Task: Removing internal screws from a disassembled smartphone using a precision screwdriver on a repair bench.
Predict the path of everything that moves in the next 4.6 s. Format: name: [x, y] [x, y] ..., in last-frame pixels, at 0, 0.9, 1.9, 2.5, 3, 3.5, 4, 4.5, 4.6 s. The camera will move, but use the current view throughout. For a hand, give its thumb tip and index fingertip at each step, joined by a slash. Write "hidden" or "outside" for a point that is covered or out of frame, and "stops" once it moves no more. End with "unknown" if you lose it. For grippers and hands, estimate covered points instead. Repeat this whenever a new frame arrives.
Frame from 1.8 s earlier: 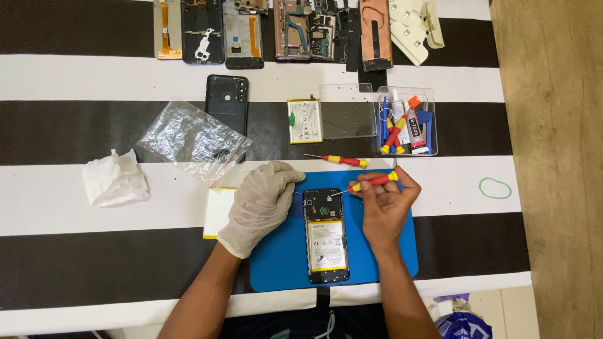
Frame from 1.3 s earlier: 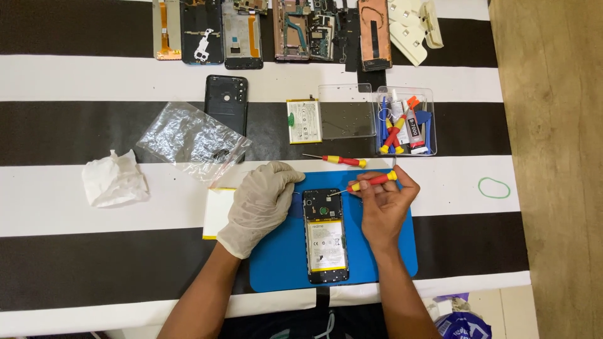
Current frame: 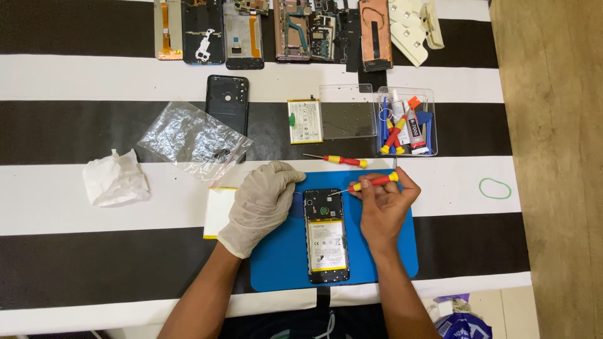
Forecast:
red and yellow precision screwdriver: [369, 184] [342, 186] [356, 180] [338, 190] [338, 192] [340, 188] [345, 186] [344, 183] [339, 185]
right hand: [368, 183]/[397, 169] [333, 191]/[344, 174] [344, 186]/[369, 165] [331, 197]/[338, 183] [328, 200]/[337, 189] [331, 192]/[338, 179] [340, 189]/[352, 174] [332, 193]/[348, 172] [327, 193]/[335, 173]

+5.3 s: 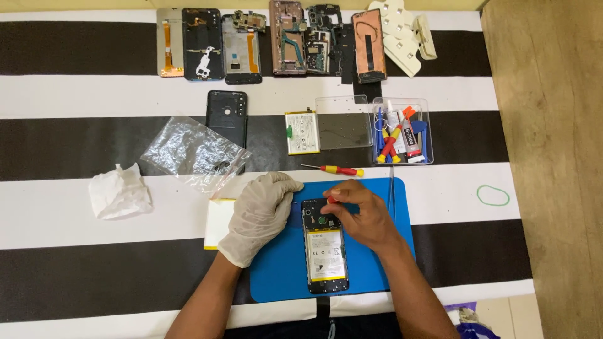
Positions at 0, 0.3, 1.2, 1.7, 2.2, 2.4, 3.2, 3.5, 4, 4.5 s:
red and yellow precision screwdriver: [332, 199] [336, 198] [339, 201] [333, 203] [353, 197] [400, 200] [406, 216] [402, 216] [425, 219] [407, 215]
right hand: [327, 205]/[332, 194] [335, 199]/[339, 190] [340, 199]/[346, 193] [335, 203]/[332, 195] [348, 200]/[353, 195] [397, 202]/[422, 185] [401, 219]/[435, 205] [398, 219]/[432, 206] [422, 219]/[459, 212] [406, 218]/[436, 204]

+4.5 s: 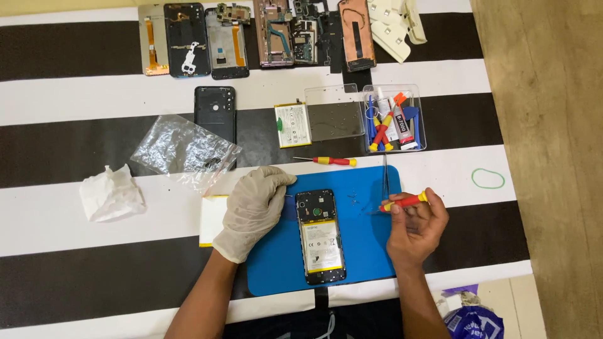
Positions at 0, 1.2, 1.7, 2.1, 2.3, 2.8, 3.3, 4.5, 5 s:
red and yellow precision screwdriver: [400, 202] [392, 204] [396, 203] [399, 205] [392, 204] [391, 205] [379, 197] [348, 185] [346, 185]
right hand: [400, 206]/[429, 190] [389, 209]/[421, 191] [393, 207]/[426, 191] [396, 207]/[430, 193] [390, 208]/[421, 191] [390, 208]/[419, 193] [374, 200]/[410, 184] [344, 190]/[372, 167] [343, 189]/[370, 167]

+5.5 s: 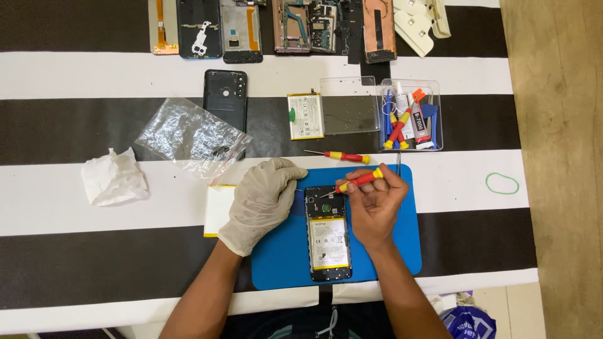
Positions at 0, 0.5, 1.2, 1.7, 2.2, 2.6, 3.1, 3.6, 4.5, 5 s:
red and yellow precision screwdriver: [357, 182] [357, 181] [356, 182] [358, 182] [369, 186] [367, 184] [361, 185] stops
left hand: [292, 180]/[303, 175] [291, 185]/[313, 185] [291, 201]/[314, 203] [283, 195]/[310, 196] [282, 196]/[311, 191] [283, 196]/[311, 189] [281, 193]/[309, 186] [283, 192]/[309, 185] stops
right hand: [352, 186]/[382, 165] [353, 185]/[383, 165] [353, 186]/[383, 166] [354, 185]/[384, 165] [364, 189]/[396, 172] [362, 187]/[393, 170] [358, 188]/[388, 169] [356, 186]/[386, 166] stops

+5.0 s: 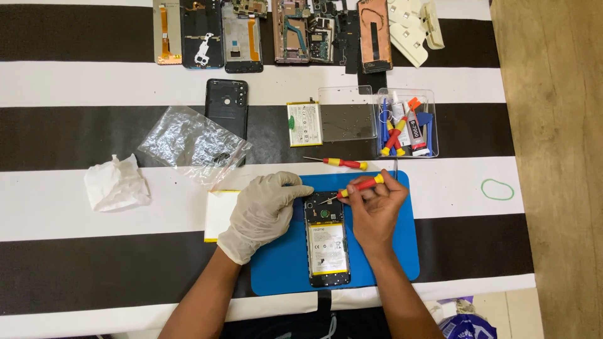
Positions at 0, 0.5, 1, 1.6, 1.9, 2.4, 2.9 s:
red and yellow precision screwdriver: [358, 187] [341, 205] [338, 202] [324, 197] stops
right hand: [352, 189]/[383, 172] [336, 208]/[357, 186] [331, 208]/[347, 194] [315, 206]/[316, 196] [311, 210]/[322, 192] [320, 202]/[322, 188] [322, 200]/[327, 191]

